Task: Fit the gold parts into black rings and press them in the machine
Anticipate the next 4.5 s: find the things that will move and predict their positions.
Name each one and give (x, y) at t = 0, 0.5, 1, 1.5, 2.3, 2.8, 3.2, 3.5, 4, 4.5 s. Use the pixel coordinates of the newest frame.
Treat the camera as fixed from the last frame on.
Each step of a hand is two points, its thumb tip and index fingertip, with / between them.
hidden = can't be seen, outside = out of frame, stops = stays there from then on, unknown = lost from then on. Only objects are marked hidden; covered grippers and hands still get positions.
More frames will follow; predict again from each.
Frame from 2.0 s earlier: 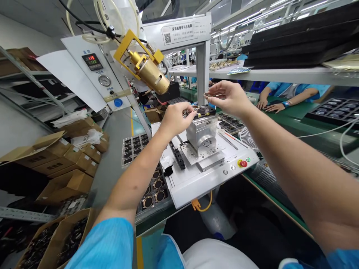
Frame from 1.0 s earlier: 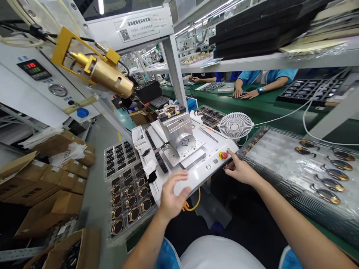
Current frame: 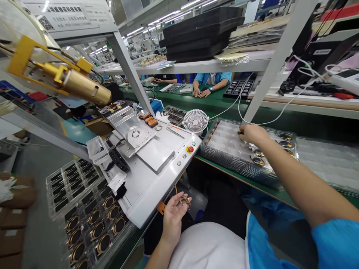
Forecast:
gold ring case: (185, 201) (186, 203) (191, 205) (191, 215) (174, 213) (192, 211) (188, 210) (187, 211) (177, 201) (176, 204)
black round disc with ribbon cable: (241, 132) (241, 132) (205, 170) (185, 186) (169, 191) (172, 182) (176, 184) (180, 187) (173, 202) (174, 203)
left hand: (185, 203)/(182, 193) (186, 207)/(184, 196) (192, 211)/(189, 188) (193, 227)/(188, 190) (172, 222)/(171, 191) (198, 220)/(180, 188) (194, 221)/(181, 190) (191, 220)/(183, 191) (179, 213)/(173, 193) (179, 215)/(171, 196)
right hand: (240, 135)/(239, 133) (241, 133)/(242, 135) (208, 167)/(203, 169) (191, 183)/(185, 184) (173, 149)/(176, 147) (174, 187)/(173, 181) (178, 187)/(180, 186) (180, 189)/(183, 188) (175, 205)/(184, 200) (174, 206)/(183, 197)

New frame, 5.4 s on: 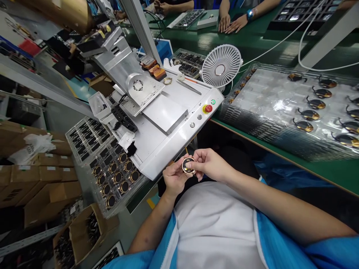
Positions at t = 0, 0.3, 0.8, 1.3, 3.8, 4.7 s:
gold ring case: hidden hidden hidden (107, 36) (107, 36) outside
gold ring case: (188, 166) (187, 166) (178, 161) (182, 160) hidden hidden
gold ring case: hidden hidden hidden hidden (129, 148) (126, 46)
black round disc with ribbon cable: (188, 165) (187, 165) (178, 161) (182, 159) hidden hidden
left hand: (192, 174)/(182, 159) (191, 173)/(180, 159) (184, 168)/(175, 153) (190, 167)/(174, 149) (120, 162)/(122, 161) (110, 37)/(115, 51)
right hand: (182, 166)/(194, 166) (181, 167)/(194, 166) (178, 105)/(189, 108) (180, 158)/(189, 157) (176, 66)/(178, 62) outside

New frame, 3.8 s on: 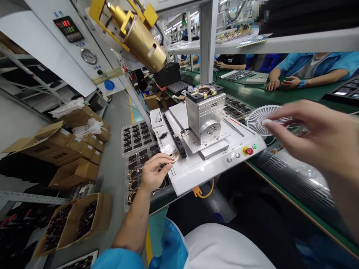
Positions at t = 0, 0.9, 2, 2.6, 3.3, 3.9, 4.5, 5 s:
gold ring case: (204, 90) (220, 63) (267, 151) (255, 161) (252, 168) (242, 185) (236, 191) (251, 194)
gold ring case: (174, 156) (204, 91) (202, 92) (202, 92) (197, 91) hidden hidden hidden
black round disc with ribbon cable: outside outside outside outside outside outside outside (263, 180)
left hand: (170, 164)/(171, 164) (205, 88)/(203, 95) (208, 87)/(203, 95) (220, 106)/(210, 95) (234, 183)/(232, 173) (246, 193)/(239, 179) (240, 197)/(234, 186) (253, 206)/(250, 180)
right hand: (250, 117)/(251, 115) (215, 73)/(219, 62) (267, 151)/(264, 146) (255, 161)/(254, 150) (246, 172)/(245, 155) (283, 168)/(285, 158) (345, 145)/outside (266, 180)/(260, 183)

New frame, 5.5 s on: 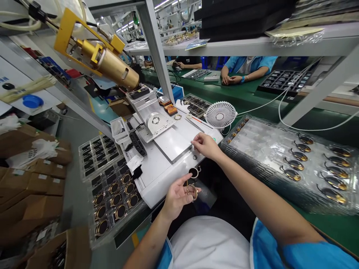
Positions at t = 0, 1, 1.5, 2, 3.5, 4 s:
gold ring case: (191, 193) (205, 198) (198, 191) (195, 189) (194, 189) (186, 184)
black round disc with ribbon cable: (194, 173) (204, 171) (207, 178) (197, 188) (195, 188) (186, 184)
left hand: (192, 198)/(191, 174) (211, 210)/(205, 182) (203, 201)/(198, 179) (199, 200)/(192, 180) (197, 198)/(189, 181) (191, 192)/(184, 175)
right hand: (192, 143)/(195, 144) (202, 174)/(202, 174) (203, 177)/(207, 180) (194, 190)/(205, 184) (190, 188)/(201, 190) (187, 139)/(196, 143)

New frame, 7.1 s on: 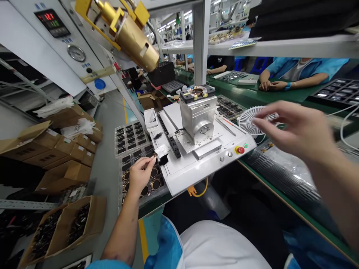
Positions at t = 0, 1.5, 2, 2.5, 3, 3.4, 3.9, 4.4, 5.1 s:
gold ring case: (197, 91) (242, 164) (236, 173) (231, 189) (221, 191) (222, 194) (236, 202) (219, 193) (219, 199)
gold ring case: (154, 158) (195, 92) (195, 92) hidden hidden hidden hidden hidden hidden
black round disc with ribbon cable: outside outside outside outside outside outside (251, 180) (230, 175) (217, 169)
left hand: (154, 160)/(154, 160) (202, 125)/(201, 106) (218, 190)/(217, 180) (235, 194)/(230, 181) (227, 198)/(221, 187) (228, 200)/(222, 187) (243, 217)/(239, 183) (223, 200)/(221, 177) (224, 209)/(213, 174)
right hand: (241, 115)/(242, 113) (240, 165)/(242, 147) (236, 178)/(236, 157) (268, 183)/(269, 167) unknown

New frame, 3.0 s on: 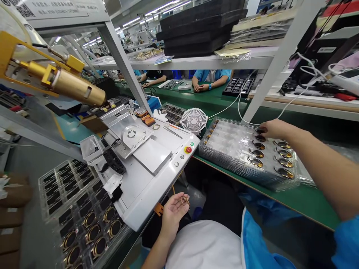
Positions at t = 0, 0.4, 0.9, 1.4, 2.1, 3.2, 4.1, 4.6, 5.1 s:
gold ring case: (185, 199) (185, 201) (193, 206) (179, 205) (182, 210) (176, 199) (178, 203) stops
black round disc with ribbon cable: (256, 132) (253, 132) (192, 184) (175, 188) (166, 185) (177, 191) (177, 200) stops
left hand: (189, 204)/(184, 194) (189, 207)/(184, 194) (198, 220)/(191, 186) (180, 213)/(178, 187) (188, 217)/(169, 188) (179, 209)/(174, 191) (181, 214)/(173, 194) (181, 213)/(172, 194) (183, 211)/(171, 195)

